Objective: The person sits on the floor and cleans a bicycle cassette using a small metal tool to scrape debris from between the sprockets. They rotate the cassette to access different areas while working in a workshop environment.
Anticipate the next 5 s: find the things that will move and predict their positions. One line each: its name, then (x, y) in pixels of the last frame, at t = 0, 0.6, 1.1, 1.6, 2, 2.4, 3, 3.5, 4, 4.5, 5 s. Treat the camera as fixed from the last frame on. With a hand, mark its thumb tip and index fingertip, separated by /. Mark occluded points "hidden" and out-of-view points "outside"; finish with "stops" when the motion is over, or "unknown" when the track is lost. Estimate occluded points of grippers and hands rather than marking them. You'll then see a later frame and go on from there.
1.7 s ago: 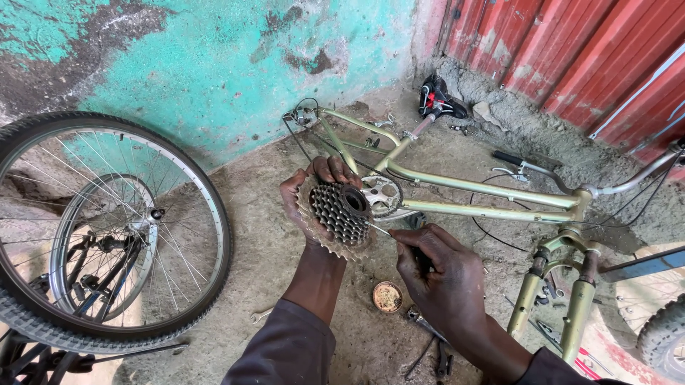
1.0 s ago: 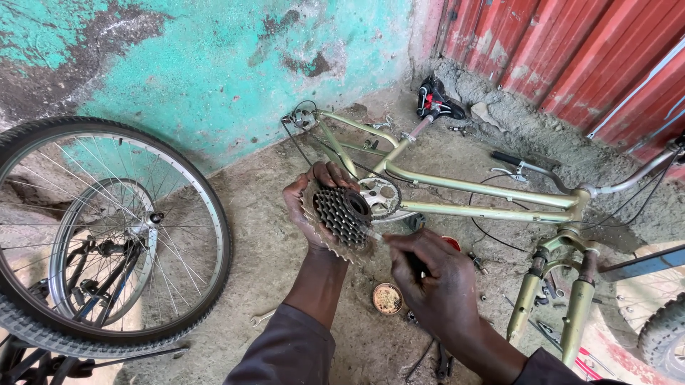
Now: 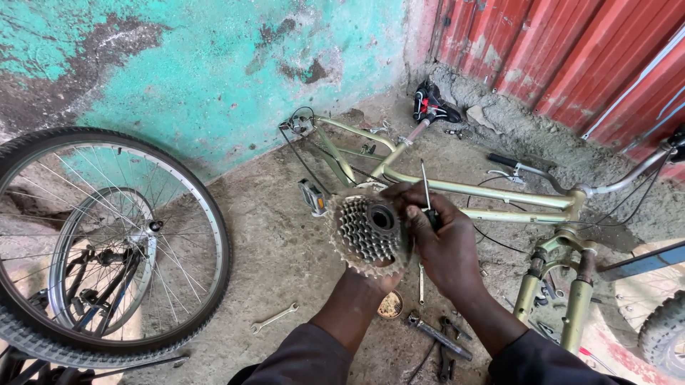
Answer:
bicycle cassette: (367, 231) (333, 215) (335, 217) (349, 223) (341, 218) (347, 219) (358, 223) (352, 220) (348, 220) (357, 224) (352, 225)
small screwdriver with dark handle: (429, 205) (394, 242) (395, 242) (394, 246) (391, 245) (390, 246) (398, 244) stops
left hand: (317, 199)/(350, 184) (292, 187)/(311, 192) (292, 184)/(318, 195) (313, 189)/(324, 197) (299, 187)/(309, 195) (311, 190)/(325, 201) (312, 189)/(333, 204) (311, 192)/(333, 203) (308, 191)/(325, 202) (317, 192)/(335, 203) (314, 188)/(328, 193)
right hand: (410, 208)/(404, 198) (396, 251)/(390, 236) (394, 250)/(390, 235) (389, 257)/(383, 231) (395, 259)/(385, 238) (391, 259)/(382, 239) (398, 256)/(389, 237) (400, 260)/(394, 242) (398, 260)/(392, 244) (400, 259)/(392, 241) (368, 286)/(384, 218)

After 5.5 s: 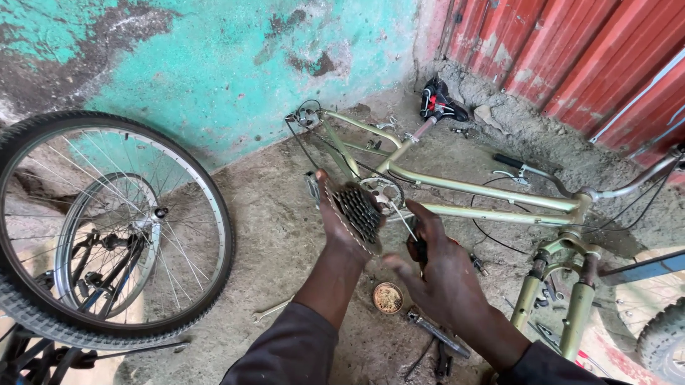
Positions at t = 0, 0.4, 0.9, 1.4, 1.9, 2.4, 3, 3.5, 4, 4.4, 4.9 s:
small screwdriver with dark handle: (411, 234) (391, 243) (394, 241) (402, 243) (400, 245) (402, 244) (403, 247) (404, 249) (429, 238) (403, 237) (409, 246)
left hand: (313, 176)/(343, 194) (310, 175)/(326, 188) (315, 178)/(332, 191) (326, 184)/(342, 192) (323, 182)/(334, 190) (321, 185)/(344, 196) (326, 185)/(344, 198) (333, 191)/(350, 202) (303, 181)/(339, 197) (311, 193)/(358, 197) (304, 181)/(340, 179)
right hand: (387, 263)/(414, 208) (399, 264)/(394, 237) (397, 258)/(392, 234) (401, 257)/(397, 235) (405, 259)/(399, 238) (405, 258)/(400, 237) (410, 264)/(403, 240) (413, 266)/(404, 241) (423, 245)/(403, 245) (394, 241)/(379, 249) (412, 261)/(406, 235)

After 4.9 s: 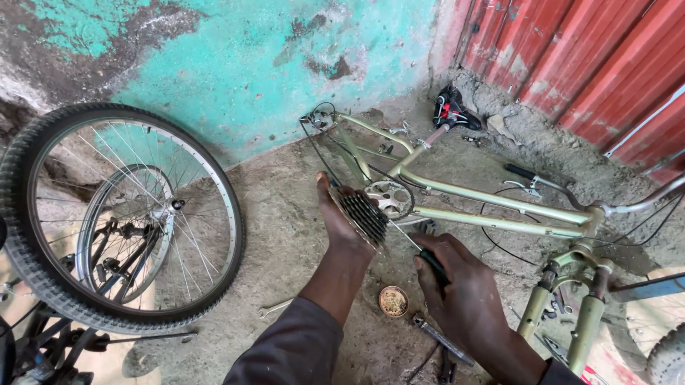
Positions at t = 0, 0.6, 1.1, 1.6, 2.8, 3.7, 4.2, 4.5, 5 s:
bicycle cassette: (361, 216) (353, 211) (356, 214) (367, 215) (366, 211) (370, 216) (376, 218) (376, 221) (379, 226)
left hand: (314, 180)/(349, 179) (310, 180)/(351, 177) (317, 176)/(347, 182) (330, 177)/(350, 181) (336, 178)/(343, 189) (328, 178)/(345, 191) (338, 175)/(351, 196) (342, 175)/(355, 197) (346, 185)/(359, 202)

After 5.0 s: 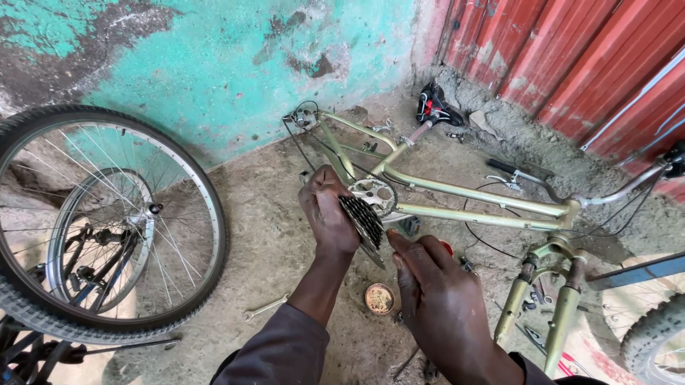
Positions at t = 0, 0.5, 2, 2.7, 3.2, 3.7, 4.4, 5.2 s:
bicycle cassette: (362, 225) (359, 222) (347, 208) (348, 212) (351, 210) (360, 216) (358, 216) (353, 221)
small screwdriver with dark handle: (395, 244) (397, 245) (410, 226) (398, 250) (397, 249) (398, 243) (397, 243) (414, 228)
left hand: (328, 183)/(342, 201) (337, 185)/(337, 200) (304, 178)/(332, 188) (304, 173)/(333, 189) (311, 178)/(327, 183) (323, 179)/(343, 194) (316, 184)/(339, 196) (312, 179)/(332, 180)
right hand: (399, 265)/(392, 236) (402, 267)/(395, 240) (415, 244)/(406, 210) (398, 267)/(389, 238) (400, 264)/(390, 237) (401, 262)/(394, 235) (403, 260)/(394, 234) (416, 242)/(405, 229)

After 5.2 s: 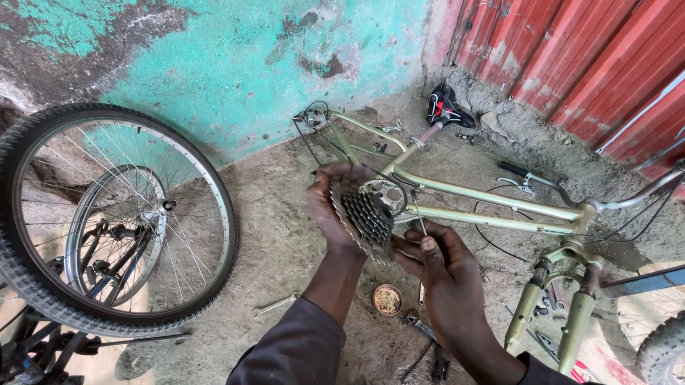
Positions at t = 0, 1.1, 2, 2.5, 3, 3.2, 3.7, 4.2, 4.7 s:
bicycle cassette: (363, 220) (348, 211) (364, 217) (370, 217) (359, 210) (362, 211) (364, 213) (362, 215) (372, 219)
small screwdriver with dark handle: (424, 229) (404, 253) (407, 251) (410, 246) (407, 248) (405, 245) (407, 247) (406, 249) (406, 243)
left hand: (323, 179)/(343, 180) (305, 177)/(329, 189) (320, 177)/(343, 194) (324, 181)/(345, 189) (315, 179)/(347, 190) (316, 177)/(347, 189) (329, 177)/(350, 191) (325, 182)/(349, 196) (340, 181)/(353, 199)
right hand: (426, 242)/(415, 230) (409, 270)/(400, 245) (406, 266)/(398, 238) (408, 262)/(400, 236) (409, 262)/(401, 241) (409, 261)/(400, 239) (410, 260)/(400, 237) (412, 265)/(402, 242) (412, 262)/(401, 235)

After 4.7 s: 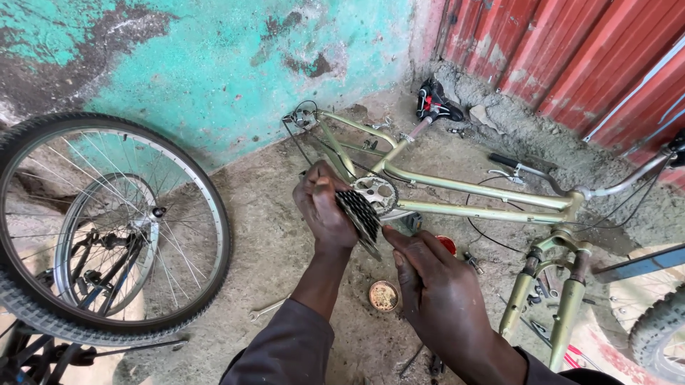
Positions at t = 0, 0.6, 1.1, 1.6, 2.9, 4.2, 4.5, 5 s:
bicycle cassette: (359, 218) (366, 220) (358, 231) (354, 217) (345, 217) (334, 212) (337, 215) (346, 220)
small screwdriver with dark handle: (394, 241) (395, 240) (404, 233) (407, 222) (395, 249) stops
left hand: (324, 181)/(339, 199) (338, 183)/(343, 194) (311, 188)/(338, 177) (313, 174)/(358, 187) (302, 179)/(320, 191) (288, 180)/(302, 185) (292, 182)/(309, 188) (303, 183)/(320, 190)
right hand: (400, 260)/(388, 233) (400, 255)/(390, 230) (408, 238)/(395, 230) (414, 240)/(405, 221) (400, 262)/(392, 241) (403, 268)/(392, 244) (402, 263)/(394, 240) (399, 259)/(392, 239)

